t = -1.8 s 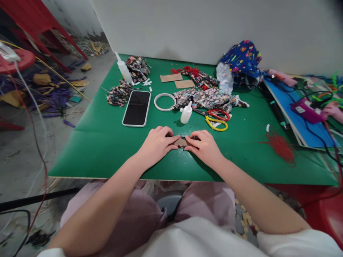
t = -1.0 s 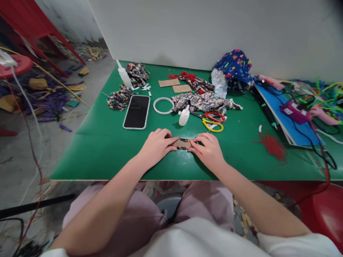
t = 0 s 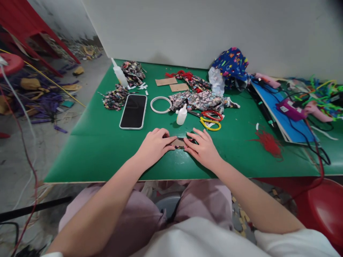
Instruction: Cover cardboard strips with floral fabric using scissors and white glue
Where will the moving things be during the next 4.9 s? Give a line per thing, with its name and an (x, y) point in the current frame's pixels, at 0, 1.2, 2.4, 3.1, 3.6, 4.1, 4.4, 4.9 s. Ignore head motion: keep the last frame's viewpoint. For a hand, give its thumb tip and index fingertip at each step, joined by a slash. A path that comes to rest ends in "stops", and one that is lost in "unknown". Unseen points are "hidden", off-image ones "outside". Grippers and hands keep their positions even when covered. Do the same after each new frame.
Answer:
floral fabric-covered cardboard strip: (178, 143) (179, 144) (176, 143) (176, 143) (177, 144) (176, 143) (176, 144) (165, 129)
left hand: (175, 147)/(177, 138) (175, 147)/(177, 138) (144, 122)/(147, 121) (155, 120)/(151, 125) (170, 149)/(170, 133) (172, 150)/(170, 139) (169, 146)/(170, 138) (147, 130)/(154, 128)
right hand: (187, 149)/(184, 141) (202, 142)/(203, 140) (212, 134)/(213, 135) (217, 131)/(216, 139) (214, 135)/(211, 135) (213, 135)/(212, 134) (210, 135)/(210, 136) (209, 135)/(209, 138)

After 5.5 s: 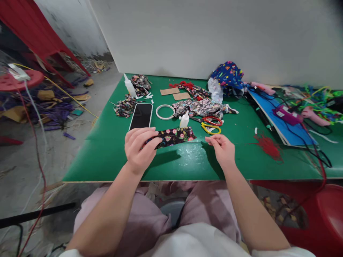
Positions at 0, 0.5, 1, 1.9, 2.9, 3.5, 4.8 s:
floral fabric-covered cardboard strip: (170, 137) (171, 136) (172, 135) (172, 135) (172, 135) (172, 135) (178, 127)
left hand: (155, 139)/(162, 142) (153, 139)/(161, 140) (155, 138)/(162, 139) (156, 137)/(161, 138) (156, 138)/(162, 138) (157, 137)/(163, 138) (178, 135)/(169, 129)
right hand: (210, 138)/(210, 139) (209, 139)/(213, 139) (216, 136)/(215, 138) (214, 137)/(215, 135) (214, 139)/(217, 135) (214, 137)/(212, 134) (190, 127)/(189, 129)

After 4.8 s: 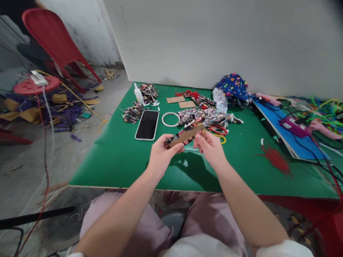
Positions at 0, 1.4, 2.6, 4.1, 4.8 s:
floral fabric-covered cardboard strip: (185, 136) (187, 145) (186, 146) (179, 151) (189, 143)
left hand: (184, 144)/(176, 138) (181, 139)/(183, 149) (179, 139)/(178, 154) (178, 137)/(172, 153) (185, 141)/(184, 154)
right hand: (197, 136)/(195, 138) (189, 130)/(191, 142) (187, 131)/(189, 143) (182, 136)/(177, 141) (198, 125)/(194, 138)

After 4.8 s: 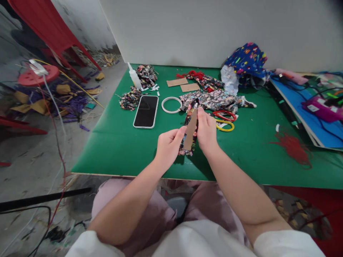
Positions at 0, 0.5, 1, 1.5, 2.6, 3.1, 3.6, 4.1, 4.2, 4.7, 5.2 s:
floral fabric-covered cardboard strip: (190, 130) (181, 124) (188, 120) (190, 119) (179, 127) (174, 125) (173, 131) (171, 127) (168, 128) (163, 136) (162, 136)
left hand: (184, 127)/(184, 142) (177, 123)/(174, 141) (171, 123)/(178, 137) (185, 133)/(183, 145) (170, 122)/(173, 136) (169, 125)/(168, 142) (168, 122)/(168, 136) (169, 131)/(171, 130) (166, 134)/(167, 128) (168, 140)/(168, 134) (168, 145)/(169, 140)
right hand: (201, 109)/(196, 125) (185, 119)/(183, 133) (192, 115)/(188, 131) (196, 113)/(190, 129) (187, 119)/(184, 136) (179, 125)/(177, 134) (181, 122)/(178, 129) (206, 107)/(191, 113) (208, 106)/(193, 112) (194, 111)/(185, 117) (164, 140)/(161, 128)

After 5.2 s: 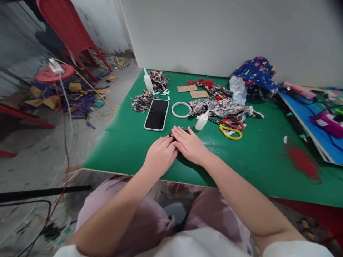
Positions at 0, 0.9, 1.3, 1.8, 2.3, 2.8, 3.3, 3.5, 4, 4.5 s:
left hand: (177, 148)/(178, 144) (158, 134)/(159, 130) (163, 135)/(162, 126) (176, 135)/(176, 128) (179, 135)/(181, 133) (173, 134)/(174, 133) (171, 136)/(172, 137) (171, 137)/(172, 137) (170, 136)/(171, 136) (172, 136)/(174, 135)
right hand: (174, 143)/(171, 132) (173, 147)/(171, 134) (183, 133)/(180, 131) (185, 134)/(181, 126) (183, 138)/(182, 134) (180, 139)/(175, 133) (179, 141)/(171, 134) (180, 140)/(172, 134) (180, 139)/(174, 135) (182, 137)/(179, 132)

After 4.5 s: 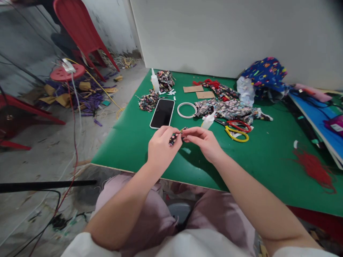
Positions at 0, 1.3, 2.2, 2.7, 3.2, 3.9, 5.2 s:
left hand: (178, 136)/(180, 135) (177, 135)/(178, 136) (178, 135)/(179, 135) (178, 135)/(179, 136) (179, 135)/(180, 136) (182, 140)/(186, 139) (189, 146)/(191, 146)
right hand: (188, 137)/(184, 132) (188, 137)/(185, 133) (187, 138)/(183, 134) (188, 137)/(184, 134) (189, 136)/(186, 133) (208, 120)/(188, 128) (207, 120)/(200, 123)

